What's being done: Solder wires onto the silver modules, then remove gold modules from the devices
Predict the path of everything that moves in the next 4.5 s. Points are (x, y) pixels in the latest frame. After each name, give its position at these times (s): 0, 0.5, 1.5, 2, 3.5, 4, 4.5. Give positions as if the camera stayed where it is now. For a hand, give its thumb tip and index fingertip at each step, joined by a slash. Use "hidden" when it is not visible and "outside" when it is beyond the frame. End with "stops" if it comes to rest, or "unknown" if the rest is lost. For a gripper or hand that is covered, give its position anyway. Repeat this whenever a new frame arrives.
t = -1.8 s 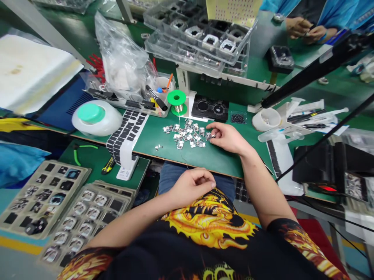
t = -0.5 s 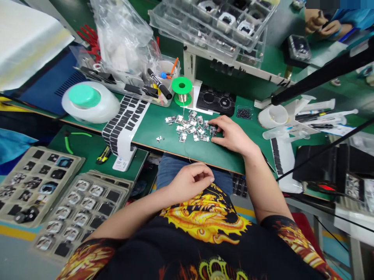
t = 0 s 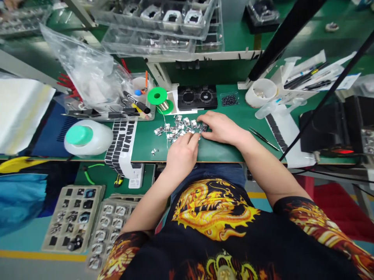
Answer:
bunch of small silver modules: (202, 127) (214, 122) (205, 140) (205, 140) (208, 140) (201, 149) (192, 160)
left hand: (196, 144)/(199, 136) (208, 138)/(205, 131) (195, 146)/(196, 138) (194, 152)/(192, 144) (203, 161)/(201, 153) (208, 163)/(203, 156) (181, 138)/(191, 147)
right hand: (203, 132)/(197, 122) (214, 126)/(209, 118) (201, 145)/(202, 137) (202, 143)/(204, 139) (207, 145)/(204, 138) unknown

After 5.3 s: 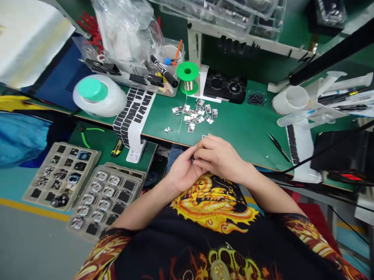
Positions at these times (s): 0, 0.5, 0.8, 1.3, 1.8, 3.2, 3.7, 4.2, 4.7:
bunch of small silver modules: (193, 158) (192, 160) (189, 159) (191, 160) (194, 154) (195, 150) (197, 152) (195, 153) (195, 154)
left hand: (200, 147)/(203, 148) (194, 147)/(203, 153) (190, 148)/(199, 151) (194, 148)/(201, 150) (194, 145)/(204, 147) (194, 137)/(205, 139) (198, 142)/(207, 142) (196, 142)/(203, 145) (196, 142)/(204, 144)
right hand: (192, 160)/(198, 162) (209, 139)/(207, 132) (205, 141)/(204, 137) (202, 153)/(201, 151) (221, 114)/(213, 109) (218, 112)/(213, 108) (208, 137)/(210, 133) (212, 123)/(207, 115) (202, 152)/(197, 148)

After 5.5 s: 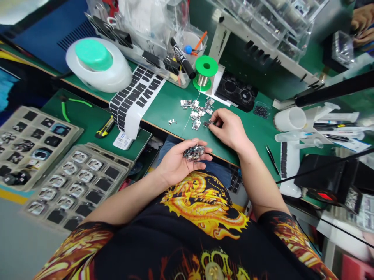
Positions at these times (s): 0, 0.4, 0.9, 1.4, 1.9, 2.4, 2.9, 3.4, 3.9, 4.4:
bunch of small silver modules: (194, 152) (192, 151) (190, 154) (189, 152) (187, 153) (187, 153) (187, 152) (190, 151) (193, 148) (195, 141)
left hand: (197, 141)/(206, 144) (195, 139)/(203, 142) (192, 142)/(200, 145) (191, 142)/(199, 144) (190, 142)/(198, 144) (190, 142)/(198, 144) (190, 141)/(198, 143) (193, 141)/(200, 142) (196, 137)/(204, 140) (197, 128)/(206, 132)
right hand: (212, 126)/(212, 124) (202, 155)/(203, 150) (202, 127)/(197, 125) (200, 133)/(200, 124) (202, 132)/(206, 133) (201, 129)/(203, 126) (199, 144)/(201, 140) (217, 108)/(210, 104) (215, 112)/(215, 108) (214, 117)/(217, 114)

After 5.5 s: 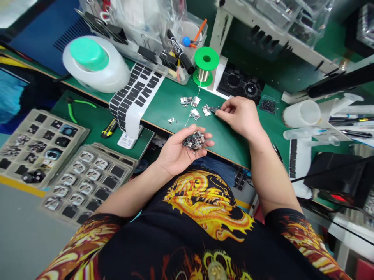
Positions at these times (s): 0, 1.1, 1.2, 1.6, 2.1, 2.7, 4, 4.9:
bunch of small silver modules: (194, 141) (196, 141) (196, 142) (191, 147) stops
left hand: (197, 127)/(204, 131) (196, 123)/(208, 130) (197, 125)/(208, 131) (193, 130)/(203, 136) (185, 130)/(197, 136) (183, 127)/(199, 135) (187, 131)/(199, 136) (186, 131)/(198, 135)
right hand: (216, 112)/(221, 113) (213, 138)/(215, 125) (203, 147)/(208, 135) (201, 123)/(204, 122) (199, 118)/(201, 115) (199, 120)/(206, 117) (204, 122)/(205, 124) (207, 108)/(205, 104)

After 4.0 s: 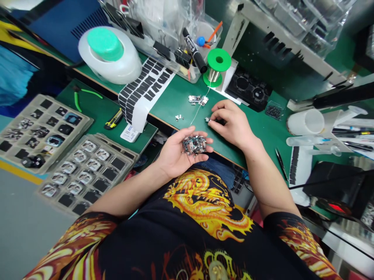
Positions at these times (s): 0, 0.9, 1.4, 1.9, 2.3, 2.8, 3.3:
bunch of small silver modules: (195, 145) (194, 144) (192, 145) (187, 146) (178, 149) (171, 153) (163, 163)
left hand: (193, 129)/(206, 134) (193, 128)/(204, 133) (191, 128)/(202, 133) (190, 129)/(197, 132) (177, 132)/(187, 137) (170, 138)/(180, 142) (167, 143)/(167, 146)
right hand: (210, 121)/(211, 123) (216, 108)/(213, 104) (213, 108)/(218, 105) (185, 142)/(181, 132) (187, 104)/(193, 100) (187, 105)/(188, 101) (154, 162)/(161, 159)

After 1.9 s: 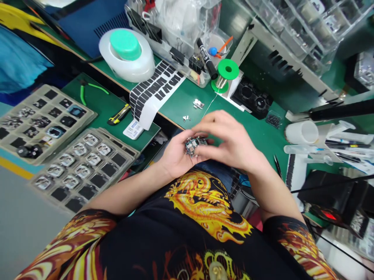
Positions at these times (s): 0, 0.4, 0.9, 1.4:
bunch of small silver modules: (193, 145) (184, 148) (177, 151) (168, 161)
left hand: (197, 130)/(204, 133) (184, 132)/(194, 137) (176, 137)/(187, 141) (173, 142)/(174, 144)
right hand: (194, 140)/(191, 131) (194, 106)/(200, 103) (196, 107)/(197, 104) (161, 159)/(167, 156)

